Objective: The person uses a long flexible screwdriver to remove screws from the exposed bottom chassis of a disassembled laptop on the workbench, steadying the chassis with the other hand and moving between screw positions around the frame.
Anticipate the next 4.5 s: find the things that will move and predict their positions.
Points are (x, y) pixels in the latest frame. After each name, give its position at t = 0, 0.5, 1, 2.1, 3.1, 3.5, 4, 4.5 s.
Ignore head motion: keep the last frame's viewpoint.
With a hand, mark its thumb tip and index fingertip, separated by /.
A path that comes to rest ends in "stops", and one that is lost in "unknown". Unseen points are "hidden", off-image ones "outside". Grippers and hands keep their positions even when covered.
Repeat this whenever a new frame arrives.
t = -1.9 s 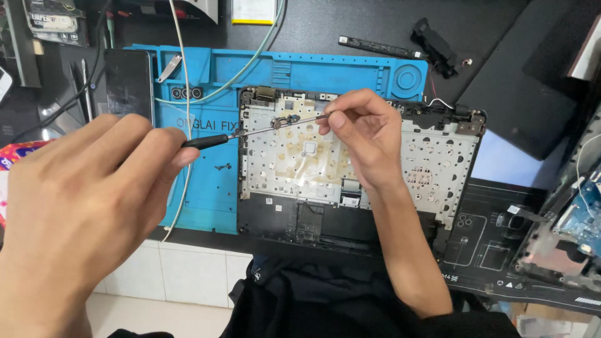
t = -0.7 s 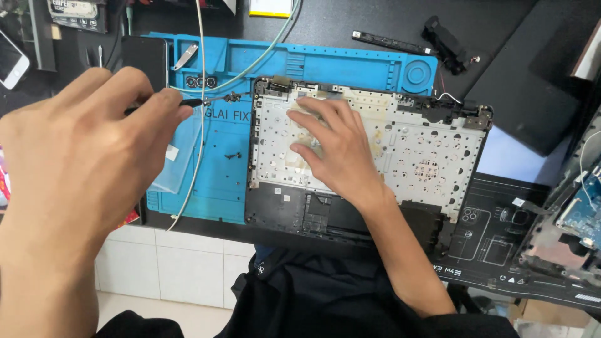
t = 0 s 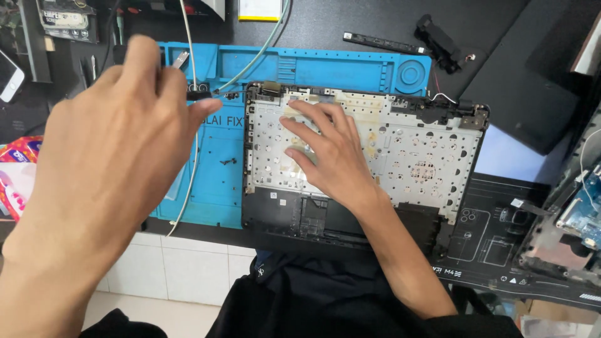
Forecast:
black-handled precision screwdriver: (199, 95) (219, 91) (224, 88) (129, 153) (131, 172) (129, 176) (136, 182) (149, 175)
left hand: (202, 114)/(151, 107) (213, 104)/(177, 97) (189, 92)/(180, 90) (117, 155)/(91, 160) (111, 176)/(97, 184) (112, 180)/(94, 187) (119, 185)/(108, 189) (132, 178)/(117, 185)
right hand: (290, 155)/(283, 122) (291, 157)/(285, 124) (291, 156)/(286, 124) (242, 160)/(244, 154) (244, 164)/(236, 136) (237, 158)/(234, 150) (240, 160)/(235, 156) (246, 161)/(237, 148)

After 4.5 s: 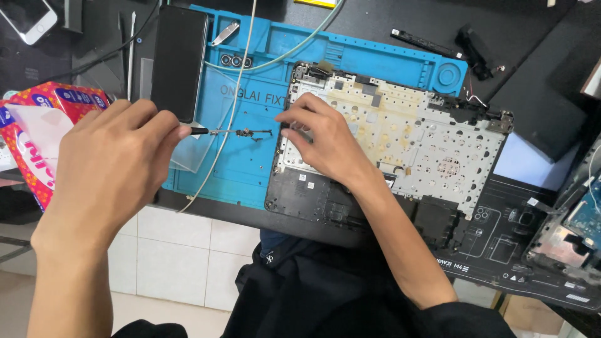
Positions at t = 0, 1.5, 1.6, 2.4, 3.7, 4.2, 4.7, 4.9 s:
black-handled precision screwdriver: (197, 131) (168, 136) (167, 136) (211, 126) (268, 50) (280, 49) (295, 56) (298, 57)
left hand: (182, 131)/(164, 136) (149, 136)/(125, 147) (147, 136)/(126, 147) (196, 130)/(181, 124) (258, 52)/(232, 49) (288, 66)/(246, 33) (280, 47)/(270, 40) (272, 50)/(266, 41)
right hand: (284, 135)/(278, 121) (259, 141)/(260, 134) (261, 139)/(260, 131) (292, 133)/(295, 122) (311, 124)/(318, 85) stops

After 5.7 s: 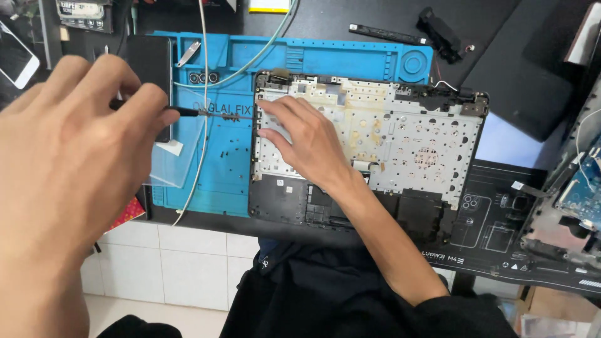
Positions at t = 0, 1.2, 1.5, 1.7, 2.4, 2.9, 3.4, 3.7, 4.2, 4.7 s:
black-handled precision screwdriver: (185, 112) (157, 163) (162, 154) (173, 140) (225, 114) (185, 92) (198, 78) (222, 76) (245, 74) (255, 77)
left hand: (172, 112)/(149, 112) (140, 165)/(128, 168) (144, 154)/(130, 160) (155, 138)/(140, 144) (206, 113)/(196, 118) (167, 94)/(153, 91) (187, 78)/(163, 86) (188, 84)/(197, 67) (211, 74)/(218, 54) (244, 81)/(210, 54)
right hand: (261, 132)/(260, 103) (235, 145)/(224, 129) (250, 160)/(240, 138) (266, 143)/(262, 133) (323, 103)/(316, 96) (301, 116)/(302, 76) (280, 125)/(271, 95) (280, 122)/(271, 93) (285, 124)/(276, 95) (287, 122)/(275, 95)

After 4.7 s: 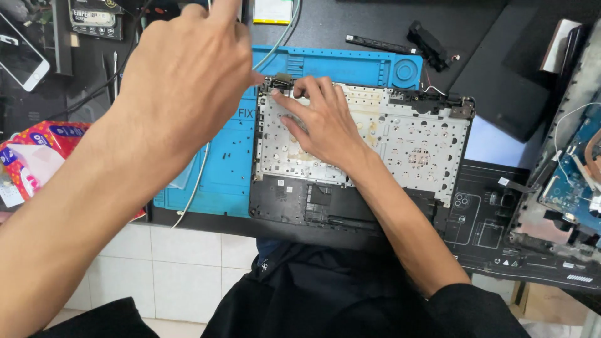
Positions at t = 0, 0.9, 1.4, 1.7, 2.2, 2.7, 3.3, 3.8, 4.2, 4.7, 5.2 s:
black-handled precision screwdriver: (257, 75) (172, 134) (142, 161) (129, 163) (151, 181) (152, 183) (155, 188) (187, 145) (210, 130) (231, 117) (246, 118)
left hand: (247, 79)/(216, 53) (157, 138)/(145, 141) (125, 167)/(115, 166) (112, 168)/(103, 166) (135, 184)/(128, 183) (134, 188)/(129, 183) (140, 192)/(132, 186) (170, 145)/(167, 140) (192, 131)/(187, 126) (214, 118)/(209, 108) (226, 124)/(229, 108)
right hand: (285, 122)/(274, 96) (256, 138)/(257, 128) (239, 131)/(238, 131) (233, 142)/(221, 127) (260, 145)/(252, 132) (237, 179)/(235, 171) (236, 171)/(221, 150) (278, 153)/(277, 146) (304, 142)/(300, 132) (322, 134)/(318, 123) (321, 135)/(318, 125)

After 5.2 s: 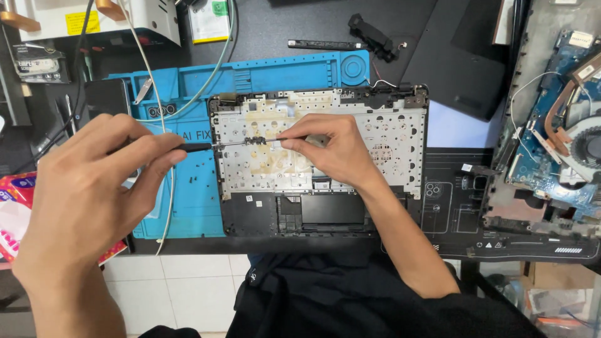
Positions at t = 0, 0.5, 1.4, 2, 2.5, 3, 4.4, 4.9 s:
black-handled precision screwdriver: (196, 147) (146, 114) (148, 106) (142, 105) (197, 137) (203, 138) (173, 106) (176, 104)
left hand: (176, 157)/(175, 142) (131, 123)/(121, 119) (131, 109)/(122, 110) (126, 114)/(114, 110) (182, 138)/(171, 131) (187, 141)/(177, 134) (152, 112)/(119, 115) (145, 110)/(150, 96)
right hand: (287, 145)/(282, 135) (278, 155)/(273, 125) (280, 152)/(274, 125) (281, 152)/(276, 125) (277, 154)/(275, 135) (278, 149)/(279, 141) (280, 150)/(275, 128) (282, 147)/(276, 129)

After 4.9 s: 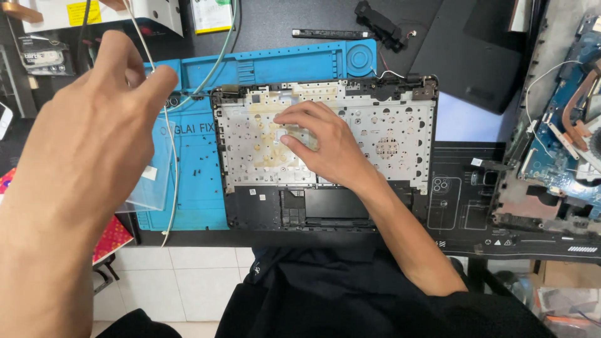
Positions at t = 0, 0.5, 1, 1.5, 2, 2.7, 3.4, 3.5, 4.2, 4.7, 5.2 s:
black-handled precision screwdriver: (175, 97) (166, 92) (138, 154) (107, 174) (126, 177) (194, 163) (203, 163) (199, 164) (131, 209) (116, 219) (130, 211)
left hand: (144, 102)/(148, 88) (151, 96)/(132, 90) (120, 161)/(106, 160) (88, 184)/(75, 184) (105, 182)/(94, 190) (178, 162)/(162, 172) (186, 164)/(168, 173) (182, 165)/(166, 175) (111, 213)/(107, 220) (104, 229)/(97, 226) (111, 218)/(107, 219)
right hand: (284, 141)/(278, 123) (287, 139)/(280, 122) (222, 157)/(218, 142) (211, 149)/(213, 148) (210, 174)/(199, 151) (272, 157)/(266, 145) (284, 151)/(278, 145) (285, 148)/(280, 143) (192, 183)/(194, 178) (188, 183)/(171, 170) (195, 196)/(183, 185)

